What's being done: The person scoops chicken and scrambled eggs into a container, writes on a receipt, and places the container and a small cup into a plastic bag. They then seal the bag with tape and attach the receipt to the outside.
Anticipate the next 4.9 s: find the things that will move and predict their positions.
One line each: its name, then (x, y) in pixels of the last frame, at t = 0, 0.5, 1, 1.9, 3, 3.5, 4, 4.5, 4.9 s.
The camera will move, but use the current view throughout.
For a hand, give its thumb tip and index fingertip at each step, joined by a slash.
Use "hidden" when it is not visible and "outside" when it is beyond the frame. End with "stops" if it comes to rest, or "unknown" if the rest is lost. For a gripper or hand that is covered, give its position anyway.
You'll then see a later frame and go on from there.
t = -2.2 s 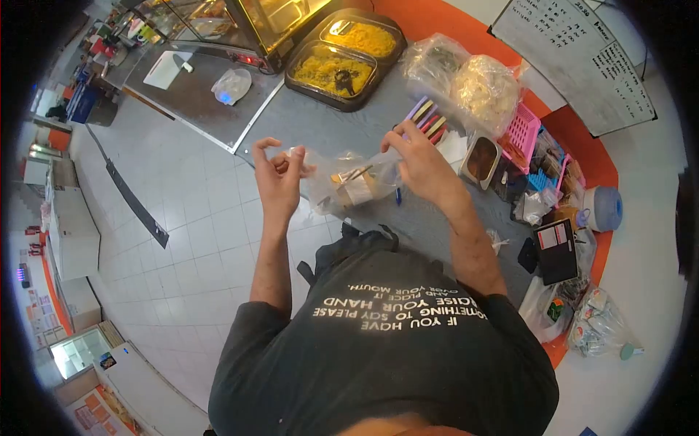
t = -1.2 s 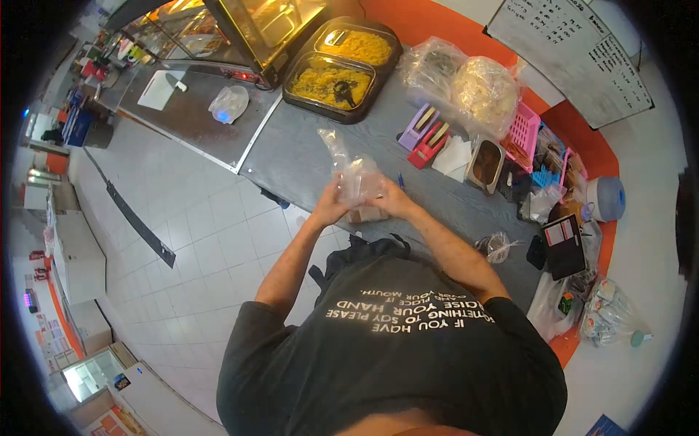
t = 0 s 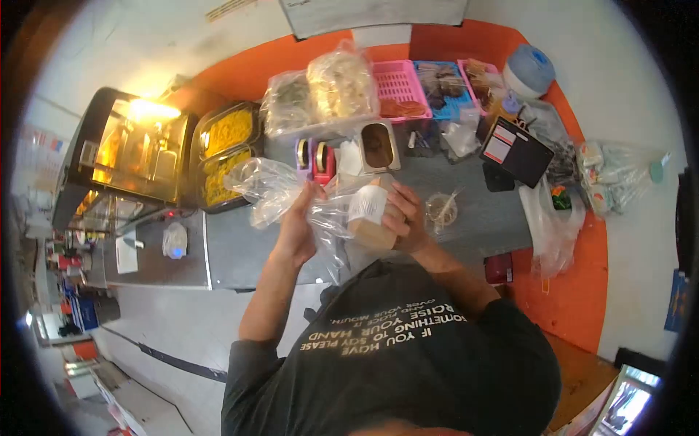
clear plastic bag with brown food box: (339, 213) (345, 216) (380, 210) (388, 229) (393, 226) (395, 226) (387, 225) stops
small sauce cup in clear wrap: (441, 210) (441, 210) (441, 210) (441, 210) (441, 210) (441, 210) (441, 210) (440, 209) (425, 234)
thin cable tie: hidden hidden hidden (423, 125) (453, 198) (454, 203) (453, 212) (450, 205) (419, 225)
left hand: (305, 183)/(319, 196) (344, 214)/(348, 203) (385, 217)/(383, 216) (380, 243)/(381, 238) (390, 235)/(380, 227) (389, 236)/(384, 229) (388, 233)/(383, 234) (384, 229)/(384, 234) (389, 224)/(391, 223)
right hand: (373, 224)/(374, 216) (408, 156)/(404, 163) (421, 147)/(417, 145) (434, 132)/(432, 127) (461, 185)/(461, 184) (462, 193)/(462, 191) (455, 213)/(450, 211) (449, 206)/(453, 205) (428, 226)/(427, 222)

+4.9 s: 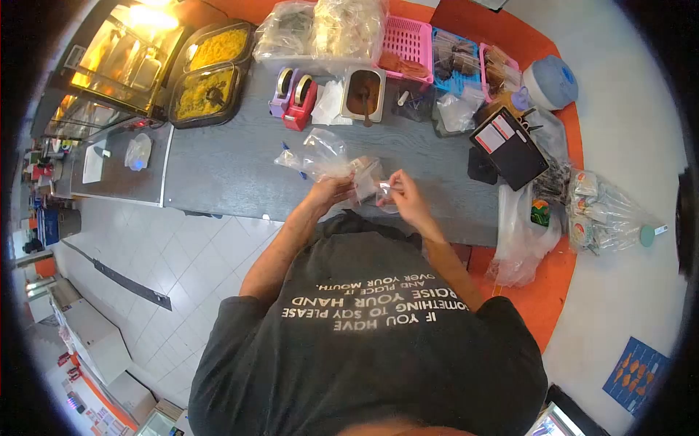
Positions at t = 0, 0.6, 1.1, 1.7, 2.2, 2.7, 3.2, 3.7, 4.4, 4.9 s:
clear plastic bag with brown food box: (345, 170) (343, 168) (341, 169) (341, 168) (358, 170) (358, 158) (362, 172) stops
small sauce cup in clear wrap: (387, 196) (371, 205) (371, 203) (371, 204) (376, 203) (378, 211) stops
thin cable tie: (382, 184) (363, 189) (358, 180) (359, 180) hidden hidden hidden hidden hidden hidden
left hand: (351, 175)/(353, 174) (354, 178)/(357, 176) (351, 180)/(357, 178) (349, 179)/(355, 176) (356, 186)/(358, 172) (353, 182)/(336, 175) (392, 324)/(395, 324) (319, 412)/(320, 409) outside outside
right hand: (391, 189)/(392, 184) (369, 190)/(375, 186) (364, 176)/(366, 173) (360, 182)/(368, 170) (367, 177)/(364, 171) (382, 169)/(392, 154) (356, 330)/(389, 327) (285, 414)/(309, 418) outside outside

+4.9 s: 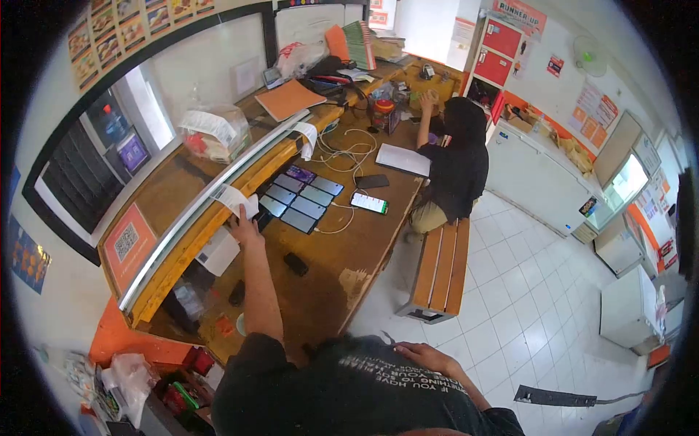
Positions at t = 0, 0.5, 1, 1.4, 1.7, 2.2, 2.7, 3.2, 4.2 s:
white paper receipt: (238, 202) (362, 340) outside hidden hidden hidden hidden hidden hidden
left hand: (241, 206)/(238, 208) (357, 346)/(357, 338) outside unknown
right hand: (399, 349)/(395, 349) (370, 354)/(369, 338) outside outside unknown

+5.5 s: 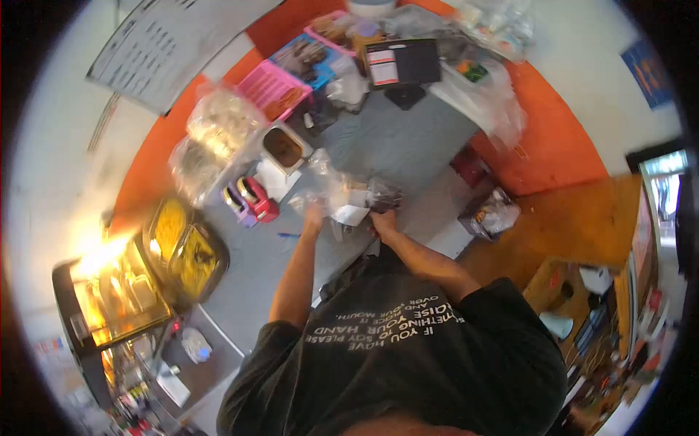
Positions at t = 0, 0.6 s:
clear plastic bag with brown food box: (336, 196) (369, 185)
small sauce cup in clear wrap: (382, 196) (397, 199)
left hand: (324, 203)/(321, 196) (371, 196)/(364, 173)
right hand: (370, 209)/(372, 212) (431, 311)/(431, 314)

